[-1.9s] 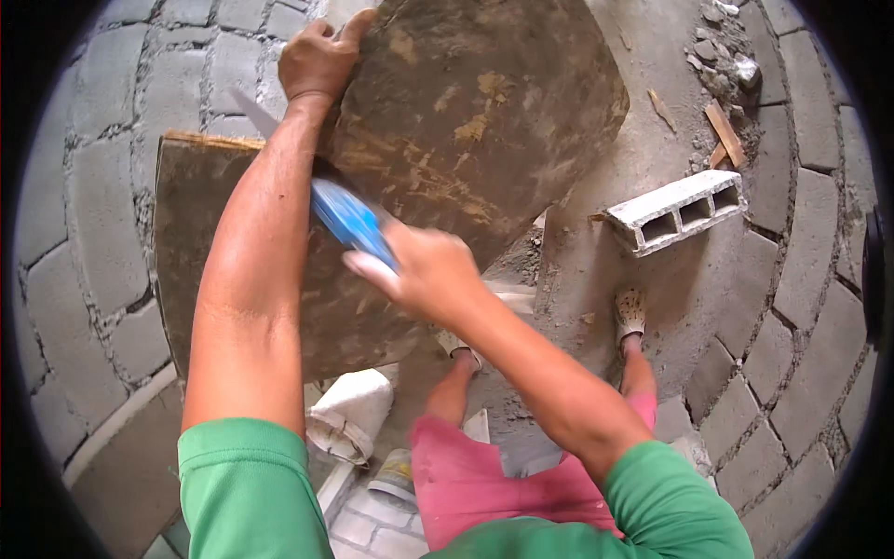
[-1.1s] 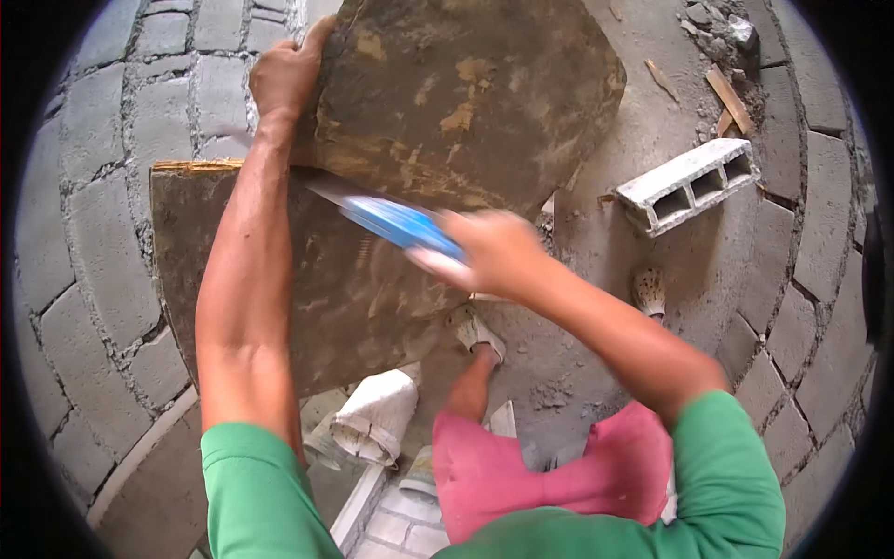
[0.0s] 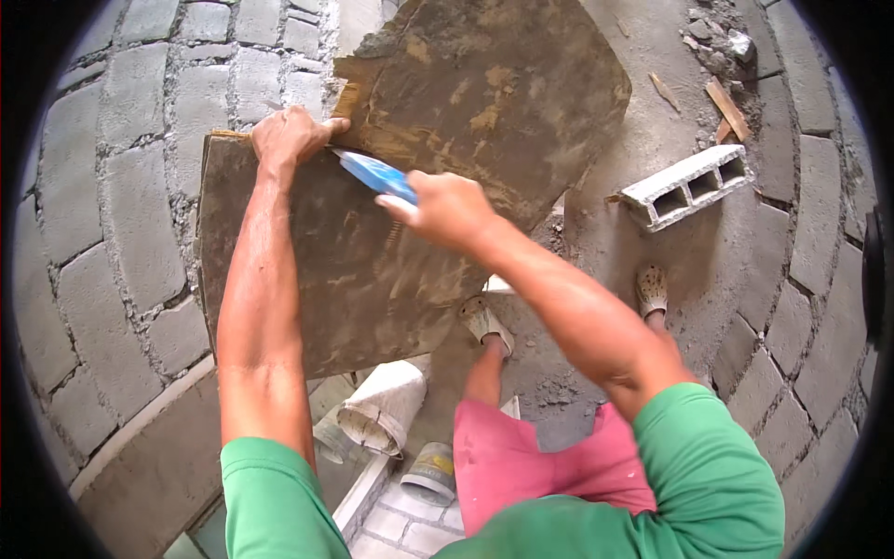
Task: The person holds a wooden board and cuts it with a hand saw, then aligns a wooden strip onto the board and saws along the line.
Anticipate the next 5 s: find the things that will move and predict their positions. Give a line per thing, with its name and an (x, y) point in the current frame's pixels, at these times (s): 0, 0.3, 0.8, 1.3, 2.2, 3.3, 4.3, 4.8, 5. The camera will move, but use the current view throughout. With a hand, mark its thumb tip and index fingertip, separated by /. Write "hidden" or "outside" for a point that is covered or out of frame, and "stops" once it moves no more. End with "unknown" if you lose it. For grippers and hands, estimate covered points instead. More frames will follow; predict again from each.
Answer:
dark weathered plywood board: (405, 182) (382, 210) (379, 200) (376, 204) (373, 206) (374, 197) (379, 205) (365, 218) (358, 221)
hand saw with blue handle: (344, 158) (366, 212) (328, 175) (328, 166) (402, 226) (320, 143) (396, 212) (375, 211) (372, 205)
left hand: (341, 124)/(293, 135) (340, 129)/(300, 130) (335, 118)/(301, 114) (325, 116)/(302, 113) (333, 124)/(292, 130) (343, 103)/(306, 107) (336, 124)/(295, 126) (333, 133)/(296, 137) (335, 123)/(310, 120)
right hand: (390, 214)/(423, 202) (450, 279)/(484, 268) (416, 208)/(449, 204) (414, 197)/(443, 196) (479, 271)/(499, 254) (376, 165)/(410, 164) (474, 264)/(494, 248) (465, 258)/(486, 250) (464, 227)/(485, 224)

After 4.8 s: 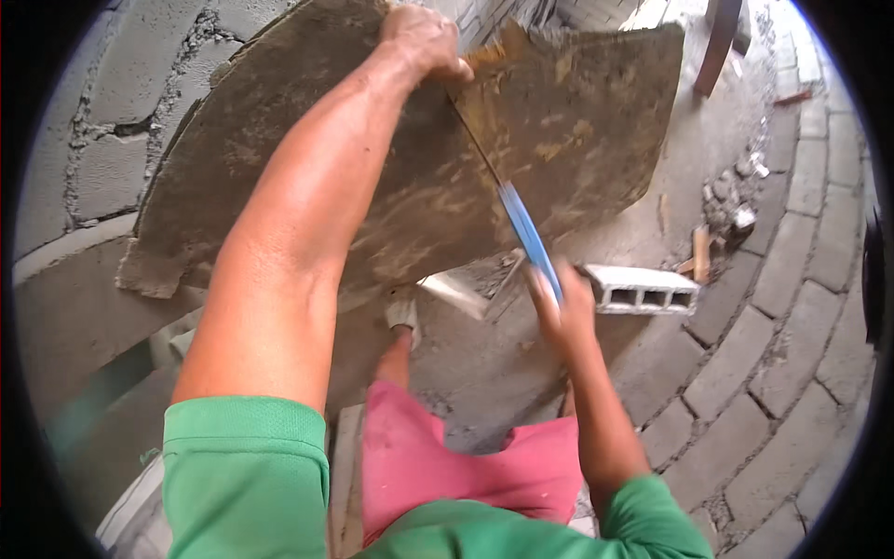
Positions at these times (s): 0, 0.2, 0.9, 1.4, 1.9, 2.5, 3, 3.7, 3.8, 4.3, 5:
dark weathered plywood board: (426, 170) (414, 168) (444, 165) (439, 156) (440, 165) (475, 168) (479, 160) (416, 159) (387, 162) (420, 163) (377, 209)
hand saw with blue handle: (506, 189) (489, 175) (468, 101) (481, 103) (471, 91) (479, 100) (456, 116) stops
left hand: (464, 77)/(421, 50) (474, 71)/(449, 47) (478, 61)/(451, 31) (482, 65)/(455, 37) (484, 65)/(444, 37) (470, 63)/(434, 42) (470, 53)/(444, 14) outside (354, 3)/outside (342, 13)/(311, 17) (319, 65)/(290, 51)
right hand: (526, 273)/(534, 272) (533, 245)/(542, 251) (498, 168)/(515, 183) (507, 185)/(519, 198) (493, 153)/(506, 170) (477, 149)/(493, 170) (615, 366)/(616, 365) (635, 277)/(633, 268) (595, 294)/(601, 275) (670, 418)/(665, 417) (651, 445)/(646, 449)

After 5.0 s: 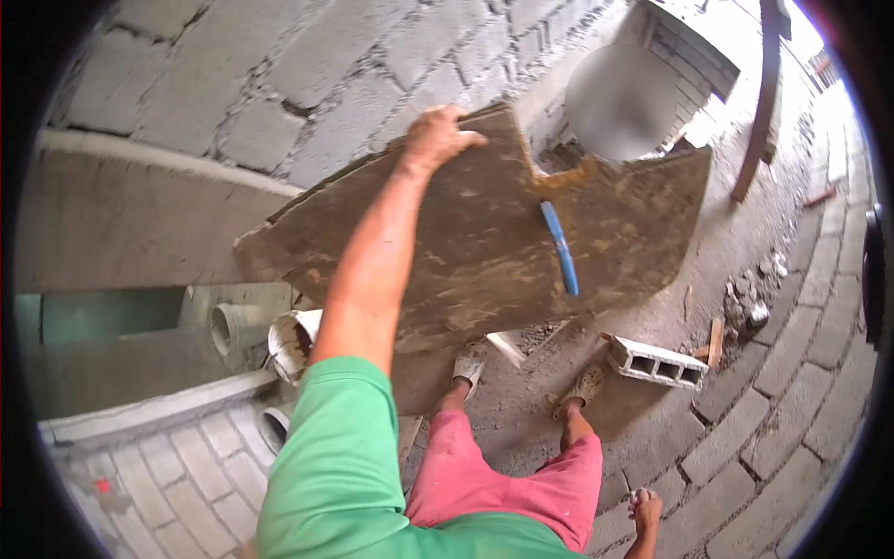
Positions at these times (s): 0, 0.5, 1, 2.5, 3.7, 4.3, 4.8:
dark weathered plywood board: (496, 245) (497, 237) (519, 265) (511, 289) (516, 243) (549, 251) (545, 242)
left hand: (486, 141)/(465, 120) (475, 132)/(448, 114) (470, 162)/(441, 139) (459, 226)/(435, 207) (416, 112)/(391, 89) (473, 297)/(449, 266) (541, 164)/(533, 128)
right hand: (644, 488)/(639, 493) (655, 437)/(652, 435) (647, 466)/(643, 466) (625, 393)/(649, 363) (672, 500)/(676, 494) unknown

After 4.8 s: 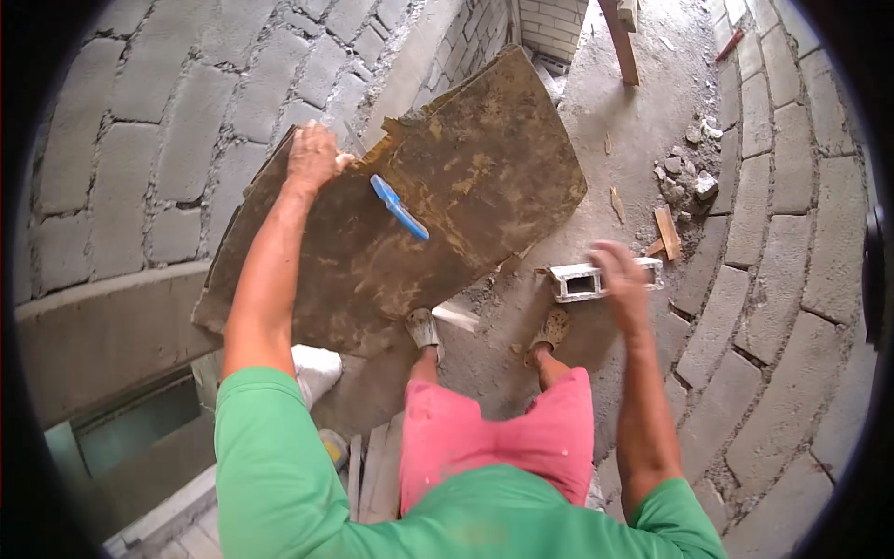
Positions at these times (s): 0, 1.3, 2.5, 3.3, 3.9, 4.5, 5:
dark weathered plywood board: (391, 217) (383, 217) (409, 211) (382, 215) (386, 220) (380, 222) (389, 218)
hand saw with blue handle: (377, 182) (402, 243) (399, 181) (418, 230) (406, 230) (416, 243) (404, 211)
left hand: (343, 159)/(324, 135) (371, 156)/(347, 152) (384, 144)/(369, 136) (371, 152)/(356, 146) (373, 150)/(351, 144) (366, 152)/(350, 145) (374, 145)/(361, 138)
right hand: (596, 256)/(593, 248) (426, 287)/(435, 260) (423, 217)/(430, 204) (436, 253)/(443, 240) (436, 270)/(443, 251) (437, 265)/(445, 250) (430, 238)/(439, 227)

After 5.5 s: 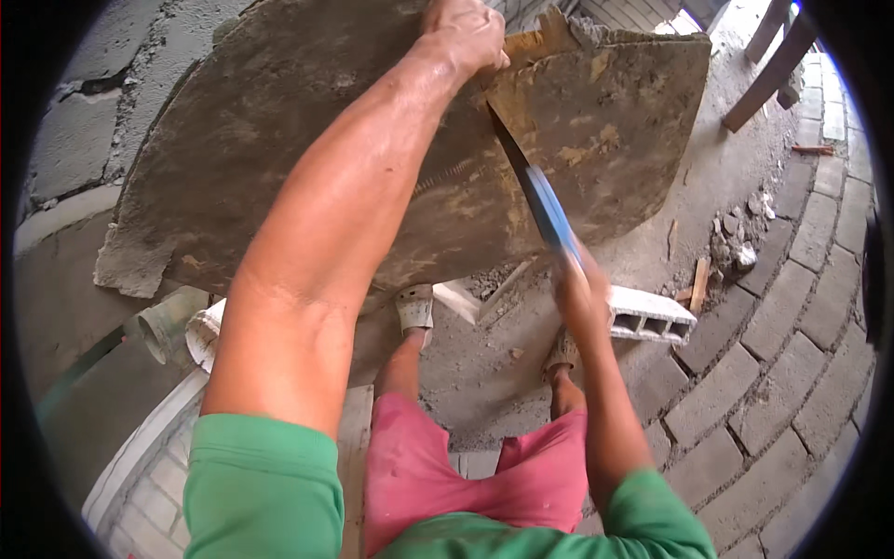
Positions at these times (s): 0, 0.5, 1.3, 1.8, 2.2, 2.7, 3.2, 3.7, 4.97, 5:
dark weathered plywood board: (444, 165) (466, 162) (424, 172) (423, 168) (434, 169) (421, 172) (460, 172) (475, 173) (472, 200) (471, 203)
hand saw with blue handle: (532, 173) (521, 126) (563, 296) (561, 304) (528, 213) (530, 222) (491, 148) stops
left hand: (504, 57)/(477, 30) (512, 57)/(485, 30) (474, 58)/(445, 31) (468, 55)/(436, 23) (484, 61)/(448, 26) (474, 53)/(445, 31) (478, 55)/(444, 28) (475, 18)/outside outside outside
right hand: (563, 247)/(563, 225) (553, 202)/(553, 180) (580, 336)/(581, 299) (572, 327)/(570, 292) (557, 295)/(561, 265) (560, 289)/(560, 260) (561, 232)/(569, 207) (650, 471)/(648, 469) (648, 442)/(650, 434) (649, 439)/(650, 430)

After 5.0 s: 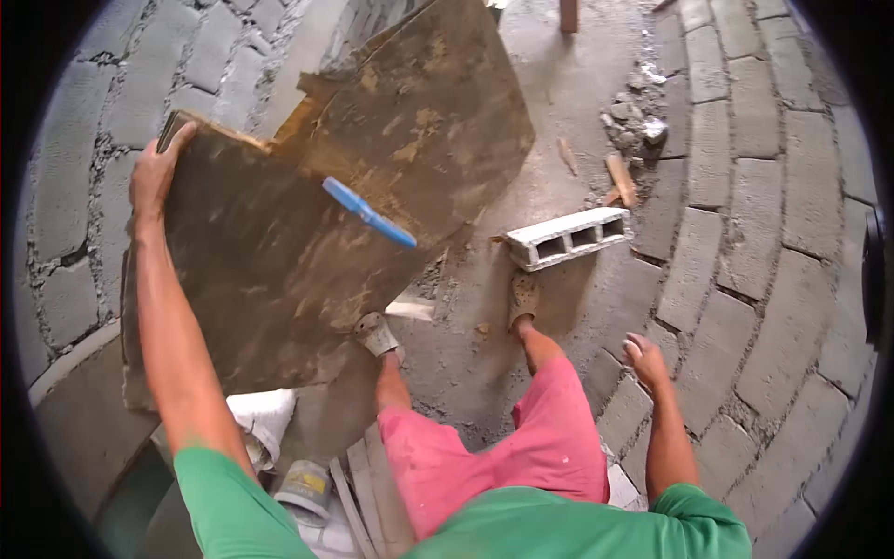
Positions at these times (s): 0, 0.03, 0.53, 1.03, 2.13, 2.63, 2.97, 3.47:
dark weathered plywood board: (321, 224) (318, 226) (347, 226) (360, 292) (270, 455) (309, 444) (308, 409) (313, 427)
left hand: (191, 123)/(174, 143) (187, 128)/(170, 148) (188, 178)/(156, 191) (222, 259)/(177, 277) outside/(263, 536) outside outside (378, 398)/(364, 388)
right hand: (630, 344)/(631, 336) (627, 341)/(628, 332) (629, 331)/(627, 321) (686, 269)/(680, 261) (319, 368)/(288, 332) (303, 396)/(278, 351) (359, 356)/(330, 313) (346, 405)/(328, 345)

